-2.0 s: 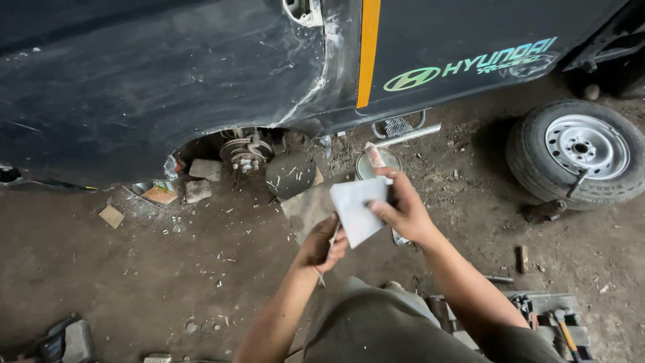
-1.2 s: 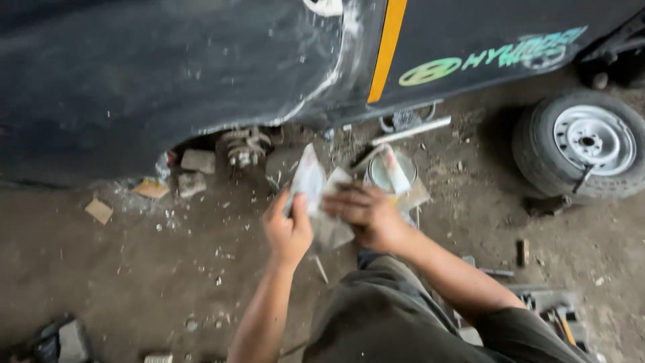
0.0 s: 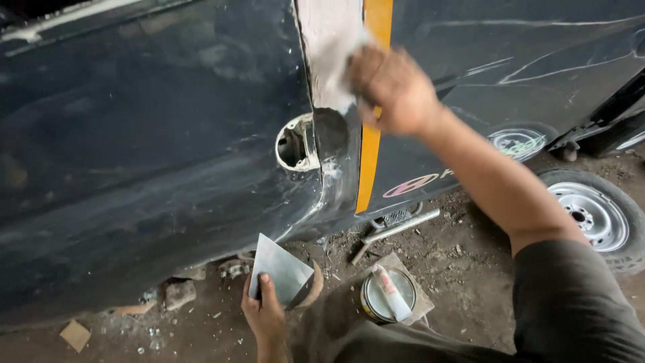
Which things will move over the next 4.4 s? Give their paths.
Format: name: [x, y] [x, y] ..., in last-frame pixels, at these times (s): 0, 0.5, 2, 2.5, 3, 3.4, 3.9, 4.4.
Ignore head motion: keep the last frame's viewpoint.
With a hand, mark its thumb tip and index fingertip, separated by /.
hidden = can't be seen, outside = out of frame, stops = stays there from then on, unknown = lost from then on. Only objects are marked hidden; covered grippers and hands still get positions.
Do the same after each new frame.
triangular metal putty scraper: [279, 270] [277, 276] [281, 279] [287, 276] [287, 280] [321, 273] [314, 236] [316, 229]
metal putty spreader with dark grip: [348, 63] [357, 21] [328, 18] [318, 21] [324, 120] [329, 206] [383, 184] [357, 225]
left hand: [263, 274]/[270, 270] [259, 279]/[268, 274] [265, 280]/[272, 274] [269, 278]/[277, 274] [271, 290]/[279, 288] [294, 251]/[306, 230] [288, 232]/[290, 222] [309, 240]/[299, 224]
right hand: [365, 100]/[352, 76] [383, 43]/[364, 13] [341, 33]/[339, 11] [327, 29]/[323, 13] unknown

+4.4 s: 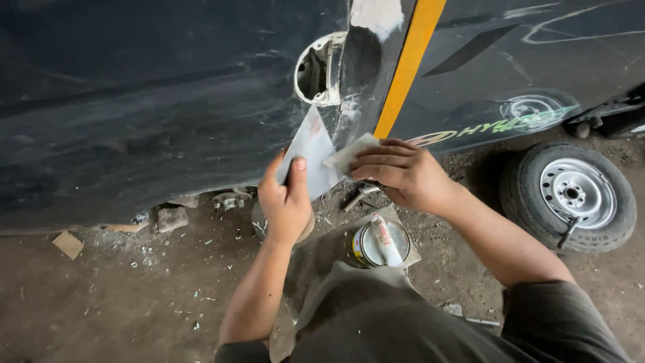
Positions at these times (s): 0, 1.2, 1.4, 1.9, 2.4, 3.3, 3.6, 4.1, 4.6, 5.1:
triangular metal putty scraper: [310, 153] [254, 183] [254, 184] [246, 186] [264, 175] [267, 177] [263, 176] [280, 176] [294, 142] [304, 147]
metal putty spreader with dark grip: [353, 156] [364, 17] [356, 17] [383, 16] [364, 7] [384, 9] [397, 0] [385, 1] [342, 149] [345, 151]
left hand: [301, 161]/[294, 145] [235, 190]/[238, 186] [233, 188]/[241, 185] [227, 189]/[237, 188] [245, 178]/[251, 173] [251, 181]/[258, 176] [247, 193]/[241, 181] [261, 181]/[259, 178] [273, 152]/[278, 148] [296, 167]/[290, 153]
right hand: [379, 176]/[358, 173] [404, 48]/[384, 27] [398, 32]/[370, 22] [397, 57]/[381, 32] [391, 38]/[376, 24] [393, 47]/[379, 35] [404, 52]/[393, 23] [397, 50]/[376, 29] [359, 177]/[344, 153] [352, 192]/[334, 174]

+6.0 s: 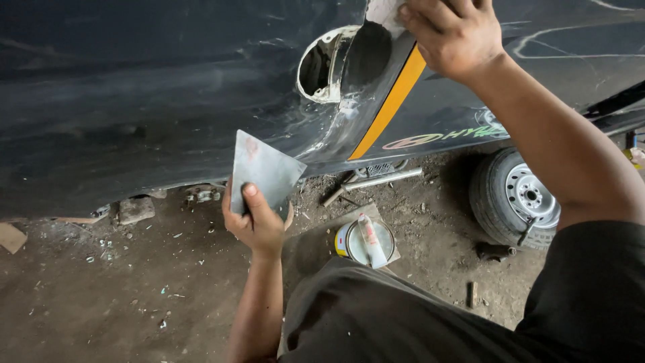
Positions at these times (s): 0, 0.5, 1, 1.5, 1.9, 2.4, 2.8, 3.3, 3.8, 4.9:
triangular metal putty scraper: [262, 173] [270, 173] [272, 171] [298, 176] [320, 171] [259, 185] [252, 188] [233, 191] [256, 191] [281, 181]
metal putty spreader with dark grip: [396, 15] outside [413, 16] [333, 189] [369, 159] [399, 46] [372, 22] [431, 30] [379, 22] hidden
left hand: [249, 188]/[247, 171] [254, 185]/[253, 169] [256, 182]/[259, 169] [272, 182]/[271, 173] [304, 184]/[305, 173] [244, 203]/[226, 192] [237, 202]/[234, 187] [219, 205]/[208, 191] [242, 201]/[244, 186] [254, 183]/[256, 172]
right hand: [426, 30]/[409, 19] [421, 24]/outside [409, 57]/[395, 37] [352, 208]/[341, 187] [373, 200]/[359, 175] [403, 86]/[387, 65] [400, 43]/[382, 31] [429, 67]/[417, 46] [406, 49]/[388, 36] [407, 42]/[413, 40]

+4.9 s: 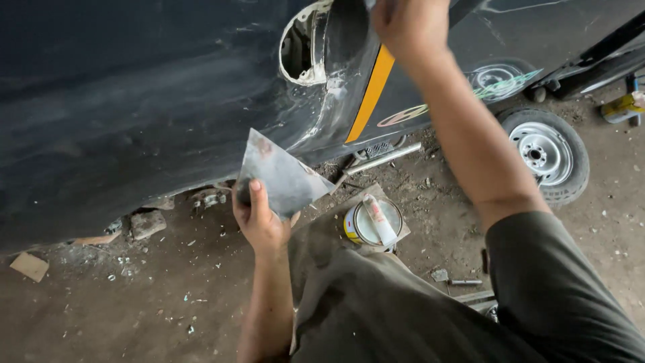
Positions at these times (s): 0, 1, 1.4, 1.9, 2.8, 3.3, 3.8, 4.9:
triangular metal putty scraper: [279, 176] [294, 141] [345, 162] [402, 207] [454, 321] [470, 253] [482, 329] [536, 349]
metal putty spreader with dark grip: hidden [345, 180] [359, 187] [460, 210] [561, 281] [542, 334] outside outside
left hand: [253, 183]/[253, 172] [275, 172]/[265, 139] [318, 183]/[333, 156] [397, 231]/[403, 225] [468, 293]/[471, 306] [463, 250]/[461, 238] [472, 315]/[475, 301] [525, 351]/[535, 340]
right hand: [380, 13]/[386, 9] [352, 201]/[342, 176] [358, 214]/[345, 192] [457, 235]/[446, 215] [571, 295]/[597, 280] [541, 342]/[550, 340] outside outside

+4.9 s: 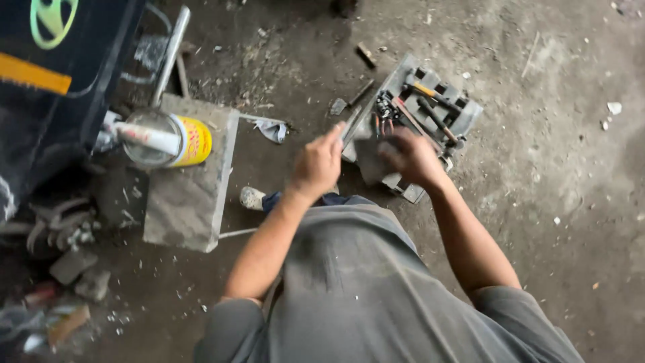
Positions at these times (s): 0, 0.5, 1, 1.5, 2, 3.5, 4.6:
triangular metal putty scraper: [348, 131] [279, 112] [288, 129] [263, 128] [255, 108] [169, 200] [167, 240]
metal putty spreader with dark grip: [375, 158] [352, 102] [312, 99] [301, 129] [317, 139] [198, 197] [190, 221]
left hand: [340, 143]/[344, 125] [272, 117]/[275, 114] [286, 135]/[282, 128] [266, 139]/[269, 135] [238, 117]/[244, 115] [168, 235]/[158, 199] [136, 242]/[148, 226]
right hand: [388, 144]/[389, 134] [364, 106]/[355, 93] [335, 95]/[319, 75] [322, 125]/[306, 105] [326, 148]/[309, 131] [234, 207]/[198, 217] [216, 215]/[174, 226]

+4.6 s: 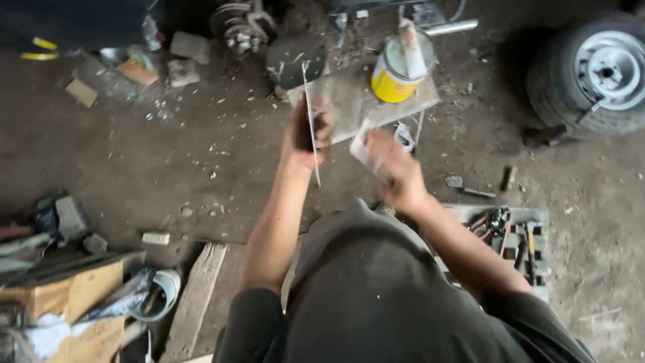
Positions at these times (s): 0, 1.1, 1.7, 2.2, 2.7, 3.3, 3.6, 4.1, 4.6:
triangular metal putty scraper: [311, 123] [334, 198] [318, 156] [323, 161] [298, 109] [312, 111] [351, 104] [319, 111] [317, 99]
metal putty spreader with dark grip: [369, 149] [349, 159] [335, 155] [324, 143] [344, 154] [358, 138] [430, 94] [242, 176] [271, 141]
left hand: [301, 97]/[319, 101] [349, 182]/[351, 194] [332, 140]/[357, 149] [324, 138]/[344, 137] [292, 125]/[294, 116] [309, 120]/[311, 112] [342, 119]/[343, 104] [348, 129]/[340, 120] [343, 123]/[339, 113]
right hand: [378, 167]/[365, 140] [377, 185]/[361, 174] [349, 181]/[323, 170] [351, 169]/[327, 152] [354, 165]/[356, 139] [387, 127]/[387, 108] [430, 101]/[447, 81] [269, 185]/[245, 176] [280, 148]/[261, 133]

